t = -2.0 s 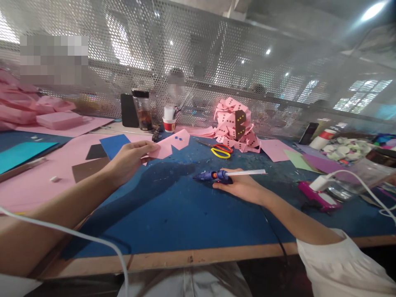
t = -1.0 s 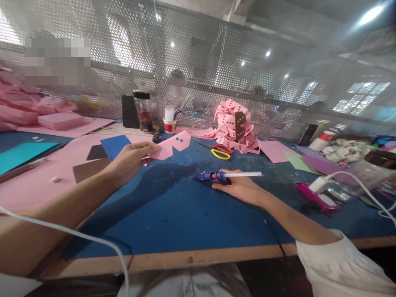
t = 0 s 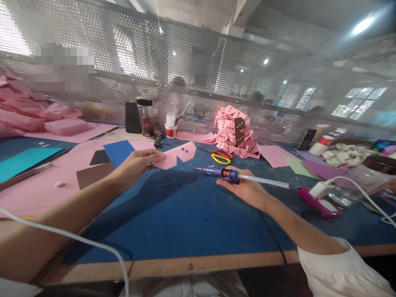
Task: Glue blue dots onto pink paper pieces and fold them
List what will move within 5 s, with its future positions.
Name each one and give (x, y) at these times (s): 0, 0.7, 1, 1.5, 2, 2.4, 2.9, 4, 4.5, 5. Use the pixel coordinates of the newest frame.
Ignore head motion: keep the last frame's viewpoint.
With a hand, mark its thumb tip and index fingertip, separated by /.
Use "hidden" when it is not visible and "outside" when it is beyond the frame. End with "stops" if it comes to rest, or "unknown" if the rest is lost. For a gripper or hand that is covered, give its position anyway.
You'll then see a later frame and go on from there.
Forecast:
notched pink paper piece with blue dots: (176, 154) (181, 161) stops
left hand: (166, 156)/(165, 160) (172, 161)/(171, 164) stops
right hand: (220, 181)/(223, 180) (227, 180)/(222, 174) stops

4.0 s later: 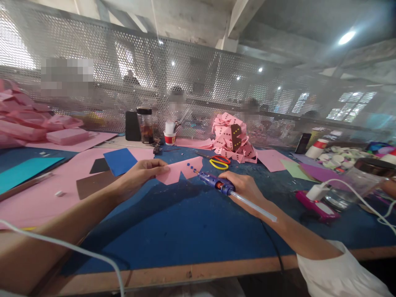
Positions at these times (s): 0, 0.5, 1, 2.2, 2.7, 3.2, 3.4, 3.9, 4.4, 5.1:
notched pink paper piece with blue dots: (181, 168) (181, 167) (181, 168) (178, 163) (179, 162) (184, 164) (194, 165) (201, 170) stops
blue hot glue gun: (220, 185) (222, 186) (220, 185) (212, 189) (218, 191) (227, 196) stops
left hand: (171, 169)/(169, 173) (170, 167)/(170, 171) (171, 168)/(170, 172) (168, 164)/(166, 167) (169, 163)/(167, 167) (173, 167)/(171, 170) (182, 167)/(180, 171) (187, 172)/(187, 176) (189, 173)/(189, 177) (189, 174)/(189, 179)
right hand: (224, 187)/(219, 182) (225, 187)/(219, 183) (224, 186)/(219, 182) (221, 193)/(217, 184) (232, 198)/(223, 186) (230, 187)/(227, 178) (218, 174)/(215, 169) (216, 176)/(214, 174) (215, 176)/(214, 177) (216, 178)/(214, 178)

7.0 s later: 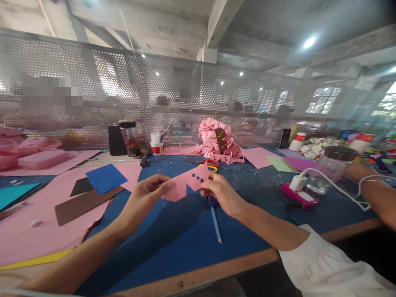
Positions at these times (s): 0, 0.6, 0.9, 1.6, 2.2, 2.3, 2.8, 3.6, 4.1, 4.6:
notched pink paper piece with blue dots: (186, 180) (185, 180) (186, 181) (183, 194) (180, 200) (179, 201) (181, 203) (183, 194) (183, 199) (183, 198)
left hand: (173, 182)/(175, 186) (172, 182)/(174, 186) (177, 182)/(178, 177) (190, 190)/(191, 188) (190, 187)/(192, 187) (190, 188)/(192, 188) (189, 190)/(191, 190) (182, 181)/(185, 185) (191, 193)/(192, 197) (192, 198)/(194, 195)
right hand: (201, 183)/(199, 183) (201, 182)/(201, 184) (200, 183)/(199, 183) (196, 189)/(196, 187) (194, 193)/(194, 190) (194, 193)/(193, 190) (194, 192)/(194, 187) (198, 185)/(201, 184) stops

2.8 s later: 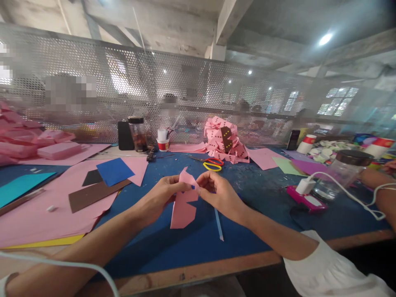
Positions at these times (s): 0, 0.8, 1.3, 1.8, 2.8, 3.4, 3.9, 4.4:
notched pink paper piece with blue dots: (185, 199) (188, 190) (187, 195) stops
left hand: (193, 186)/(195, 187) (187, 177)/(189, 181) (195, 189)/(196, 194) (196, 194)/(198, 192) (197, 195)/(196, 195) (197, 196)/(197, 194) (198, 195)/(198, 193) (198, 195)/(198, 190)
right hand: (198, 189)/(198, 184) (202, 182)/(206, 181) (202, 183)/(205, 182) (203, 182)/(205, 181) (202, 190)/(198, 188) (202, 189)/(201, 188) (206, 188)/(202, 188) (201, 190)/(203, 189)

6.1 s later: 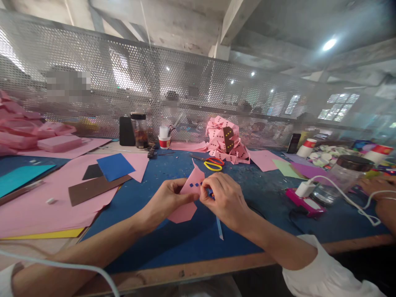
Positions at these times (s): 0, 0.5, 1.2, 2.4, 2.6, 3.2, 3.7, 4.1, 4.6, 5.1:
notched pink paper piece with blue dots: (189, 193) (188, 192) (187, 194) (188, 196) (188, 196) (185, 208) (185, 208) (190, 206) (189, 206) (195, 190)
left hand: (201, 195)/(200, 190) (198, 192)/(198, 189) (199, 193)/(199, 187) (200, 196)/(199, 193) (200, 196)/(199, 193) (196, 190)/(198, 193) (196, 191)/(196, 192) (196, 188)/(197, 187) (196, 185)/(200, 183) (197, 191)/(199, 189)
right hand: (208, 186)/(206, 189) (209, 182)/(206, 183) (206, 186)/(202, 183) (207, 186)/(205, 189) (207, 186)/(205, 190) (202, 194)/(201, 197) (204, 192)/(202, 196) (206, 185)/(205, 187) (205, 185)/(205, 185) (212, 175)/(213, 176)

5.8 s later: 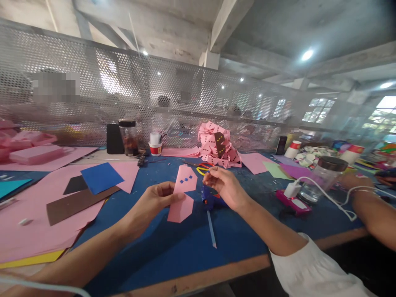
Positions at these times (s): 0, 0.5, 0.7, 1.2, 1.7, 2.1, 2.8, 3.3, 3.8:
notched pink paper piece with blue dots: (183, 193) (183, 193) (183, 192) (182, 192) (179, 188) (172, 181) (168, 176) (165, 174) (168, 177)
left hand: (185, 194)/(185, 195) (184, 194)/(185, 195) (185, 195)/(186, 194) (185, 193)/(184, 196) (183, 192)/(183, 190) (174, 183)/(176, 182) (169, 178)/(171, 176) (167, 177)/(166, 176) (169, 178)/(170, 178)
right hand: (213, 172)/(209, 175) (212, 171)/(209, 177) (210, 172)/(208, 179) (208, 176)/(205, 177) (200, 175)/(199, 183) (194, 181)/(194, 187) (203, 183)/(199, 186) (200, 181)/(201, 193) (198, 183)/(198, 188)

